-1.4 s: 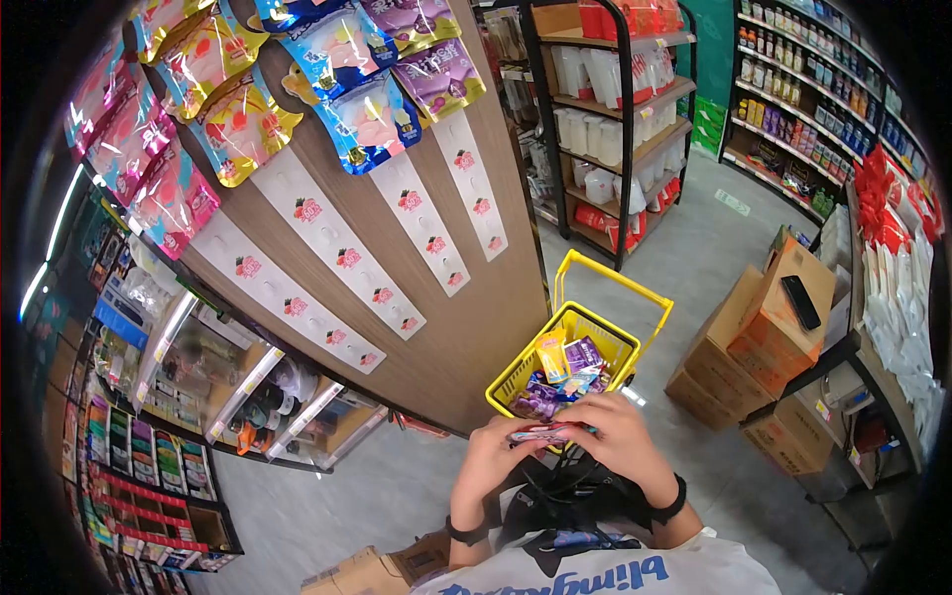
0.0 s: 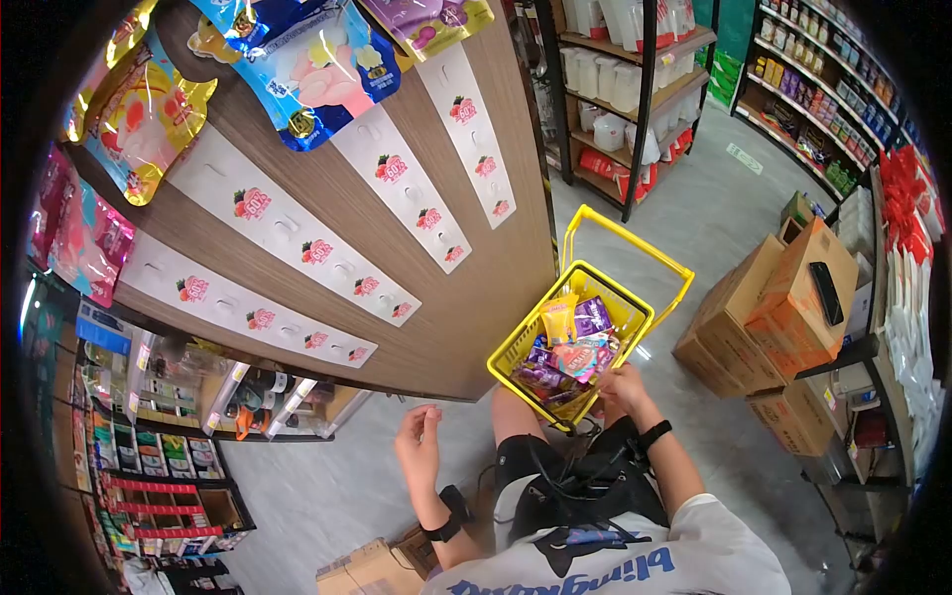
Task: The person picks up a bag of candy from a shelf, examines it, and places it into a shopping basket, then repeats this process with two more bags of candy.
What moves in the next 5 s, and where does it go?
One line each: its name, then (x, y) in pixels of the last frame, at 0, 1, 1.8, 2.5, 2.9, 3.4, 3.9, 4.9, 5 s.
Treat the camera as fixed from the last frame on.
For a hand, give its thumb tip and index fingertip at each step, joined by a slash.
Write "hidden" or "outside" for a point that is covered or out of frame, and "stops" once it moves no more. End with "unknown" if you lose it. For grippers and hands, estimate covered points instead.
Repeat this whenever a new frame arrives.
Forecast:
blue candy bag with yellow duck: (315, 71) (315, 71) (319, 70) (298, 82) (492, 262) (574, 421) (577, 422) (582, 409) (583, 411)
left hand: (432, 411)/(434, 409) (445, 400)/(450, 397) (292, 134)/(316, 121) (258, 164)/(278, 146) (450, 341)/(468, 331) (503, 441)/(518, 434) (505, 445)/(519, 438) (555, 470)/(550, 450) (556, 467)/(549, 448)
right hand: (604, 377)/(600, 374) (615, 384)/(613, 386) (626, 389)/(624, 390) (632, 389)/(630, 390) (649, 355)/(640, 350) (609, 438)/(609, 406) (621, 430)/(621, 394) (587, 461)/(575, 434) (590, 457)/(577, 431)

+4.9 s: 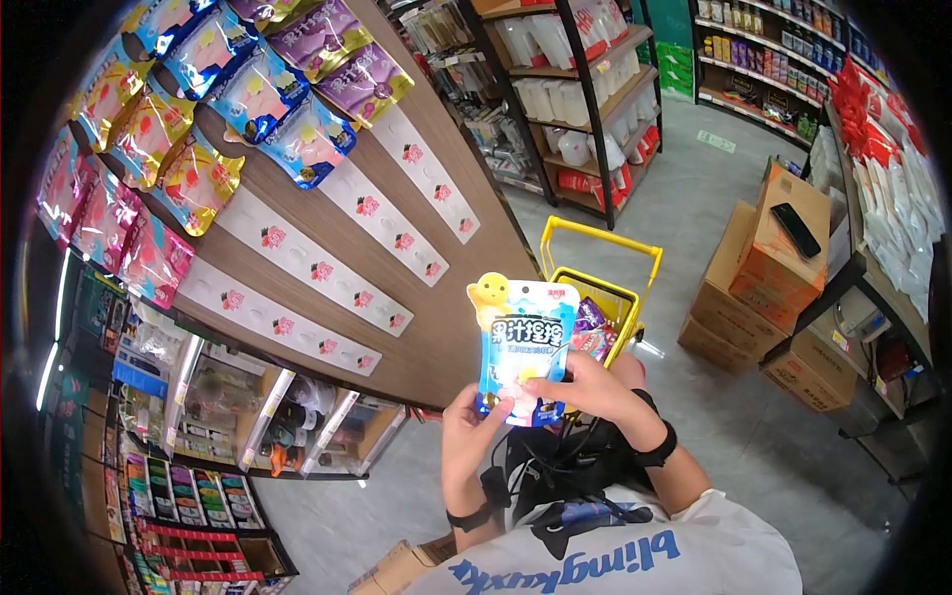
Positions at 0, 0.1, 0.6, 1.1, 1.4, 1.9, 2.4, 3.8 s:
blue candy bag with yellow duck: (525, 351) (526, 352) (522, 350) (526, 357) (523, 364) (510, 351) (514, 347) (595, 351)
left hand: (508, 403)/(503, 388) (509, 401)/(503, 387) (509, 396)/(503, 388) (512, 395)/(508, 387) (511, 396)/(511, 386) (513, 393)/(506, 377) (527, 400)/(512, 375) (466, 390)/(468, 379)
right hand: (532, 390)/(523, 373) (532, 385)/(523, 369) (538, 392)/(534, 379) (542, 397)/(537, 385) (541, 405)/(539, 392) (542, 413)/(536, 392) (541, 407)/(535, 383) (580, 361)/(581, 362)

